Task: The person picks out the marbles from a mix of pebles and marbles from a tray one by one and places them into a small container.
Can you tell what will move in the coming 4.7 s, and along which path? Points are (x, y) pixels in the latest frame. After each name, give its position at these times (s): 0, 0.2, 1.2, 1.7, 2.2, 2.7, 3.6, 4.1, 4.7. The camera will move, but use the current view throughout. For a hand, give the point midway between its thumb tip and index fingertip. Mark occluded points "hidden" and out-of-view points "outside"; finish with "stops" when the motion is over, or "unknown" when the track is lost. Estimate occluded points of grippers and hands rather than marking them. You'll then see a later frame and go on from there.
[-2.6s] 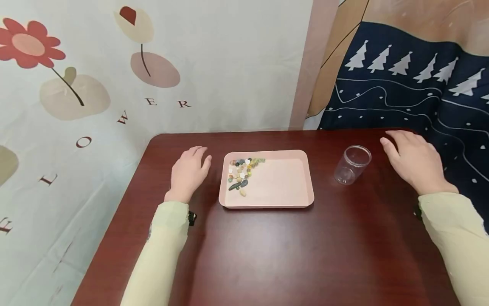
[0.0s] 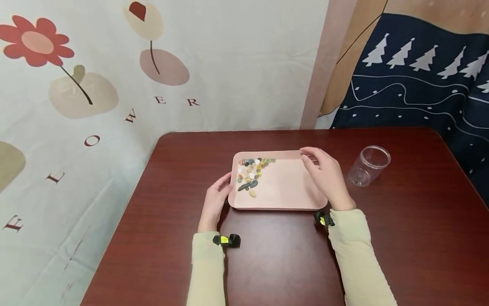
right hand: (295, 152) (290, 154) (282, 160) (278, 153) (273, 153) (269, 156) (264, 162) (266, 162) (266, 167)

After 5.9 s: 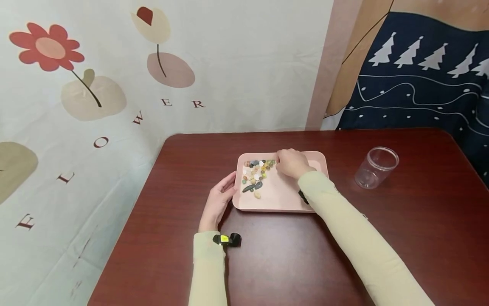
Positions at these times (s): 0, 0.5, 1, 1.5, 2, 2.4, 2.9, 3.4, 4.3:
green glass marble: hidden (282, 165) (289, 165) (297, 173) (309, 172) (314, 171) (331, 163) (352, 156) (395, 153)
right hand: (273, 165) (275, 167) (281, 167) (289, 172) (300, 174) (306, 173) (324, 163) (345, 154) (388, 152)

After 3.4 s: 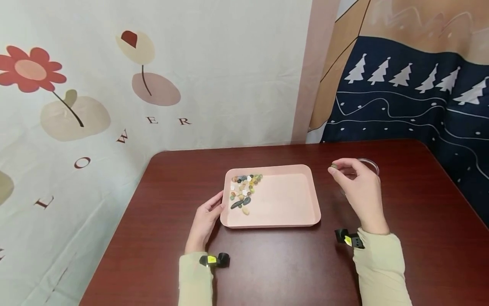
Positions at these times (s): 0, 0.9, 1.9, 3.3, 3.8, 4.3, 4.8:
green glass marble: (334, 167) (373, 163) (379, 167) (376, 168) (375, 167) (380, 164) (371, 165)
right hand: (327, 165) (367, 162) (374, 164) (369, 167) (368, 167) (377, 163) (370, 160)

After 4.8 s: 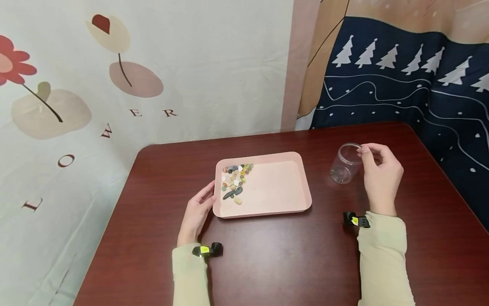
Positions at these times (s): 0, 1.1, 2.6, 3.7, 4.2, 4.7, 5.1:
right hand: (358, 145) (341, 147) (285, 158) (252, 157) (248, 159) stops

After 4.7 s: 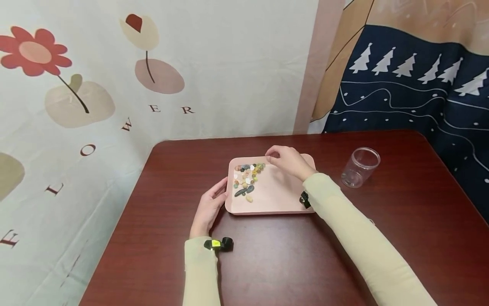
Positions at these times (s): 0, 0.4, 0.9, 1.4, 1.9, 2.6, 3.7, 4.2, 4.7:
green glass marble: (263, 166) (263, 166) (263, 166) (263, 166) (263, 168) (265, 167) (276, 162) (280, 162) (287, 162)
right hand: (260, 157) (260, 161) (258, 165) (256, 167) (258, 170) (260, 171) (267, 163) (272, 162) (279, 163)

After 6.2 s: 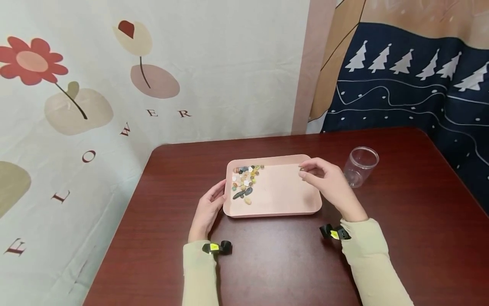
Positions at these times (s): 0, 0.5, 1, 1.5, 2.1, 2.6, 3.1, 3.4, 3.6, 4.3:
green glass marble: (302, 170) (314, 165) (340, 155) (361, 151) (374, 153) stops
right hand: (294, 171) (307, 164) (333, 155) (356, 150) (369, 151) (371, 152) stops

